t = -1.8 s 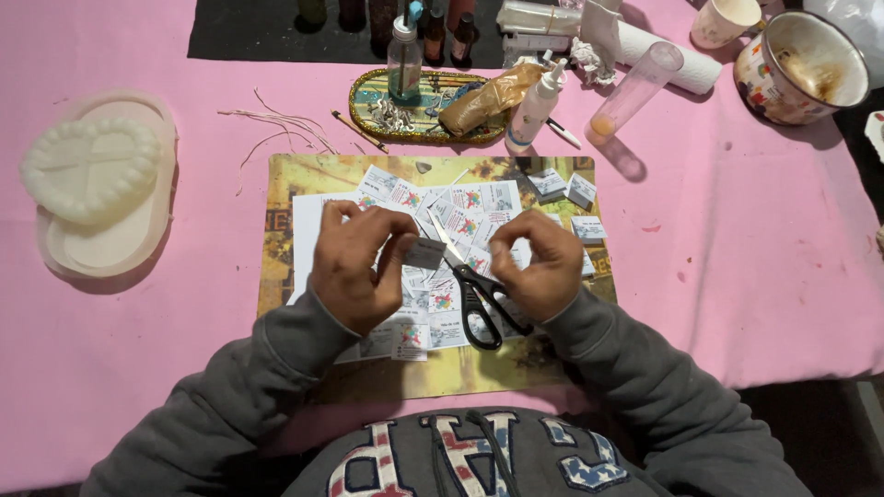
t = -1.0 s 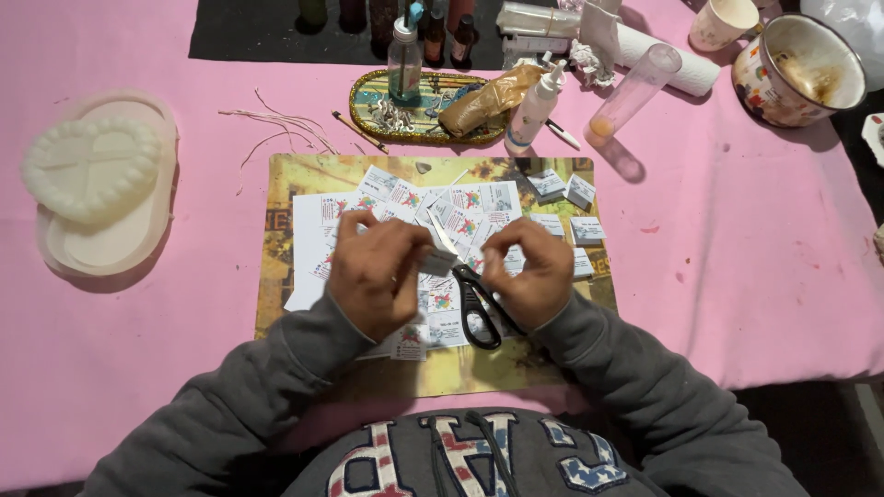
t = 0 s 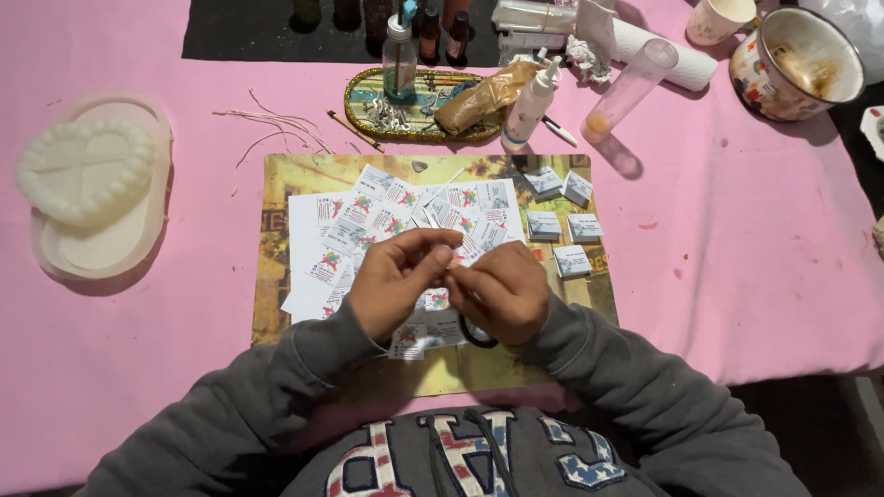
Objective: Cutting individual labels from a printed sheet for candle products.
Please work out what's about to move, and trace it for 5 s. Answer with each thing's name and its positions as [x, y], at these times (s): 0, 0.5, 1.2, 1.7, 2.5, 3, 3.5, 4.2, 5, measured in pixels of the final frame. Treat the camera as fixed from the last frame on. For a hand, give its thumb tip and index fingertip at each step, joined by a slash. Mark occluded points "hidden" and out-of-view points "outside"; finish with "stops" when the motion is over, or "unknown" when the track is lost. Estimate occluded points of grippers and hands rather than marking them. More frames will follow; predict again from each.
folded printed label: [456, 262] [477, 231] [637, 141] [505, 208] [480, 234] [481, 230] [486, 230] [469, 221] [471, 249]
stack of folded labels: [541, 182] [541, 182] [541, 189] [463, 221] [449, 231] [436, 218] [443, 224] [448, 222] [457, 249]
left hand: [444, 253]/[458, 240] [451, 250]/[439, 240] [519, 194]/[544, 179] [453, 245]/[476, 199] [447, 250]/[463, 200] [434, 238]/[440, 184] [435, 247]/[437, 189] [446, 249]/[451, 196] [449, 278]/[472, 224]
right hand: [451, 280]/[458, 273] [494, 232]/[489, 225] [664, 131]/[661, 132] [524, 201]/[527, 192] [498, 232]/[496, 211] [503, 229]/[500, 211] [504, 248]/[502, 249] [505, 237]/[505, 208] [494, 234]/[480, 226]

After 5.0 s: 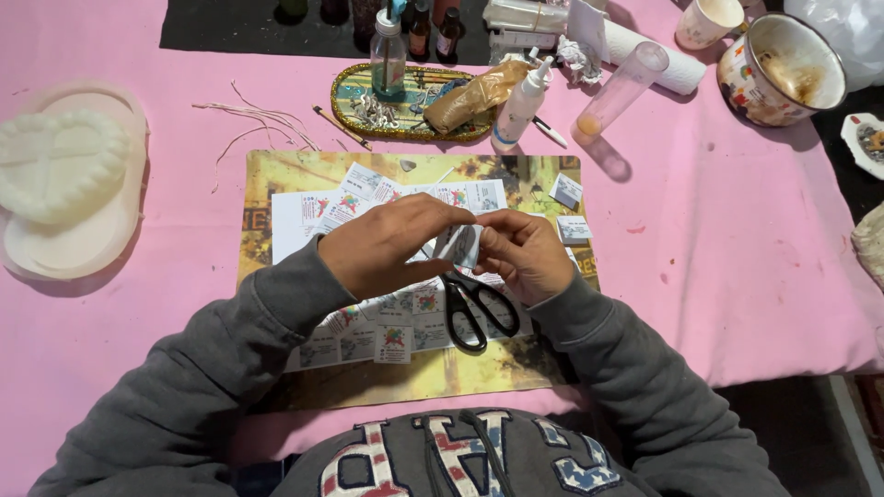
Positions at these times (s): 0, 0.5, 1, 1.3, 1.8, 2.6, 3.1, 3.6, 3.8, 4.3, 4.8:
black-handled scissors: [460, 293] [460, 293] [460, 293] [464, 295] [456, 282] [438, 262] [474, 258] [480, 253] [479, 256] [487, 255] [481, 248]
folded printed label: [467, 246] [477, 260] [499, 228] hidden hidden hidden hidden hidden hidden hidden hidden
stack of folded labels: [454, 244] [467, 257] [492, 224] [531, 184] [527, 188] stops
printed label strip: [392, 340] [392, 340] [392, 340] [392, 340] [392, 340] [392, 340] [392, 340] [402, 332] [399, 335] [411, 322] [429, 207]
left hand: [446, 273]/[471, 220] [458, 289]/[485, 226] [490, 245]/[504, 203] [520, 195]/[533, 174] [515, 191]/[521, 188] [405, 264]/[400, 235] [391, 318]/[386, 261] [389, 340]/[416, 295] [407, 315]/[431, 296] [400, 339]/[414, 307] [414, 207]/[411, 187]
right hand: [488, 231]/[475, 224] [497, 254]/[463, 226] [527, 214]/[487, 201] [463, 357]/[473, 316] [441, 364]/[467, 331] [436, 311]/[450, 267] [470, 269]/[482, 255] [472, 253]/[469, 248] [472, 257]/[469, 252] [481, 254]/[474, 246] [469, 244]/[467, 219]

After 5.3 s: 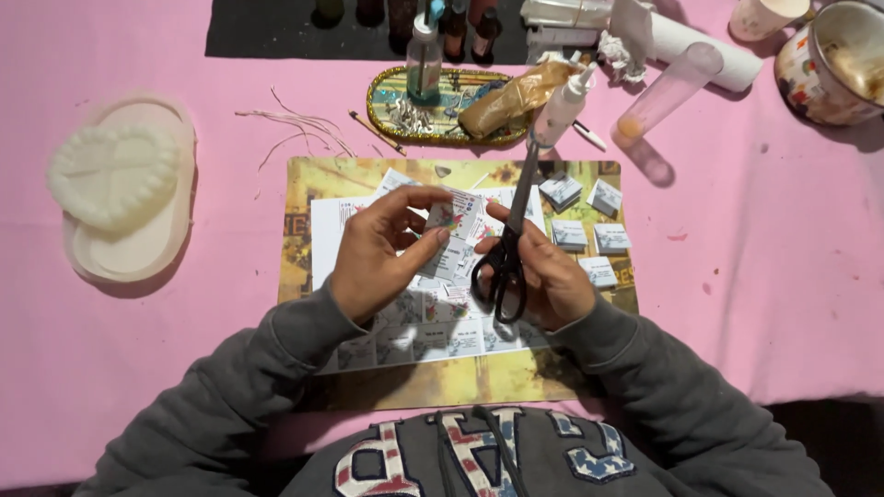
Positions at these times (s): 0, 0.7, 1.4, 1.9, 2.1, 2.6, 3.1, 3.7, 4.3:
black-handled scissors: [510, 237] [506, 249] [500, 293] [500, 290] stops
left hand: [443, 235]/[448, 205] [436, 230]/[439, 209] [439, 242]/[435, 226] stops
right hand: [522, 242]/[493, 210] [508, 271]/[477, 254] [509, 344]/[473, 299] [502, 332]/[476, 296] [502, 336]/[476, 296] [499, 333]/[475, 297] [498, 333]/[475, 297] [497, 329]/[475, 297] [492, 327]/[481, 305]

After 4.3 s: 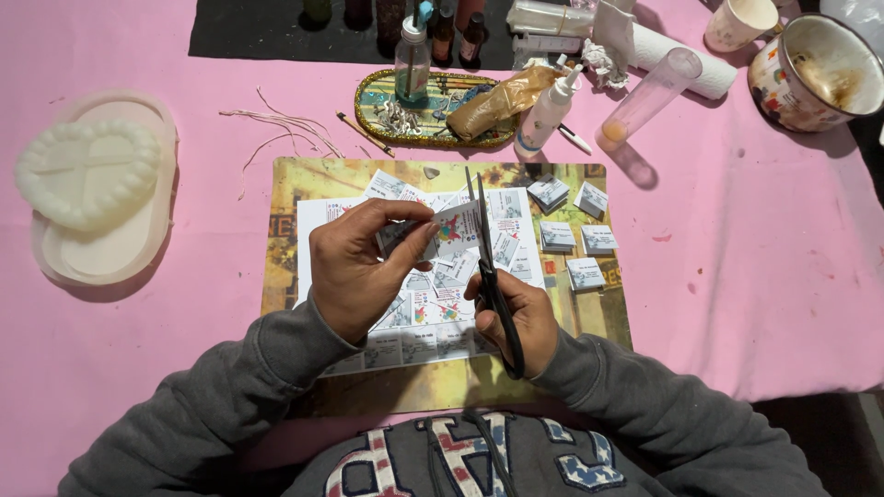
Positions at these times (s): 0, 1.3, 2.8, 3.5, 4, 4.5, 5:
black-handled scissors: [489, 276] [510, 266] [482, 290] stops
printed label strip: [437, 229] [441, 213] [448, 212] stops
left hand: [430, 231]/[430, 218] [422, 218]/[417, 216] [451, 255]/[451, 213] stops
right hand: [484, 320]/[471, 298] [508, 299]/[481, 281] [481, 330]/[458, 298] [478, 327]/[458, 299] [476, 330]/[460, 307] [470, 328]/[464, 309] [466, 327]/[467, 309]

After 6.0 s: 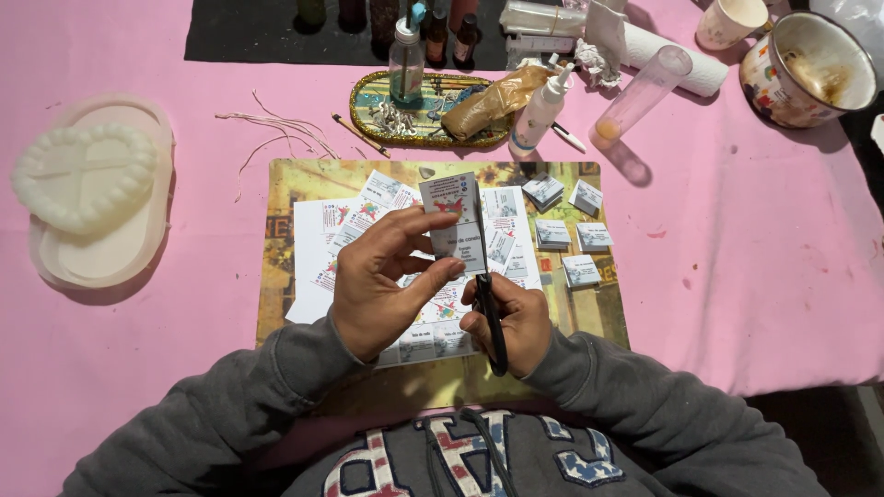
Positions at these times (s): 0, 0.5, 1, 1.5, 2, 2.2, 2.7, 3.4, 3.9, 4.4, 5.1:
black-handled scissors: [485, 283] [488, 287] [489, 289] [491, 288] [521, 258] [529, 258] [516, 258] [484, 286] stops
printed label strip: [454, 225] [460, 232] [462, 236] [465, 240] [453, 227] [458, 231] [433, 232] [433, 237] [437, 242] stops
left hand: [452, 268]/[453, 218] [458, 273]/[459, 223] [461, 278]/[464, 229] [463, 281]/[465, 232] [446, 259]/[452, 229] [439, 254]/[455, 226] [437, 253]/[425, 220] [441, 250]/[435, 237] [446, 256]/[441, 247] stops
right hand: [464, 319]/[467, 304] [465, 317]/[468, 304] [468, 316]/[467, 303] [467, 317]/[462, 294] [503, 290]/[485, 268] [481, 290]/[490, 260] [505, 278]/[487, 263] [489, 333]/[456, 296] [490, 327]/[459, 294] stops

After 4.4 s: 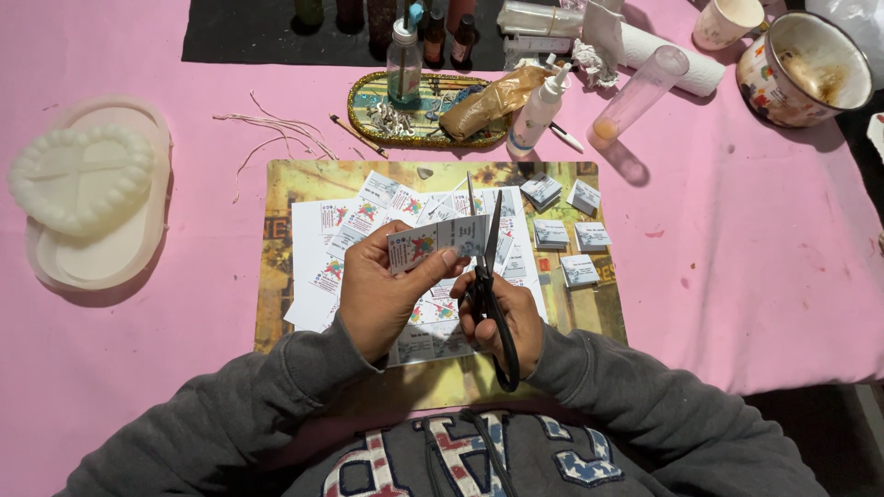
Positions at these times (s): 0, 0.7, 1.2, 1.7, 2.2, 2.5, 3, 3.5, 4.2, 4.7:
black-handled scissors: [485, 286] [485, 285] [483, 281] [484, 279] [484, 278] [489, 268] [469, 283] [479, 305] stops
printed label strip: [437, 243] [438, 244] [432, 240] [430, 241] [428, 241] [426, 236] [420, 220] [451, 248] [461, 245] [465, 246]
left hand: [446, 256]/[438, 251] [445, 255]/[438, 252] [440, 253]/[437, 244] [443, 255]/[437, 245] [442, 253]/[436, 244] [438, 250]/[435, 240] [422, 228]/[439, 221] [472, 264]/[463, 247] [456, 263]/[457, 250] [449, 257]/[436, 237]
right hand: [488, 328]/[457, 294] [486, 325]/[457, 291] [480, 323]/[460, 301] [475, 322]/[462, 305] [471, 317]/[464, 308] [470, 302]/[468, 299] [489, 320]/[498, 275] [473, 257]/[475, 216] [473, 255]/[445, 240] [470, 261]/[468, 238]

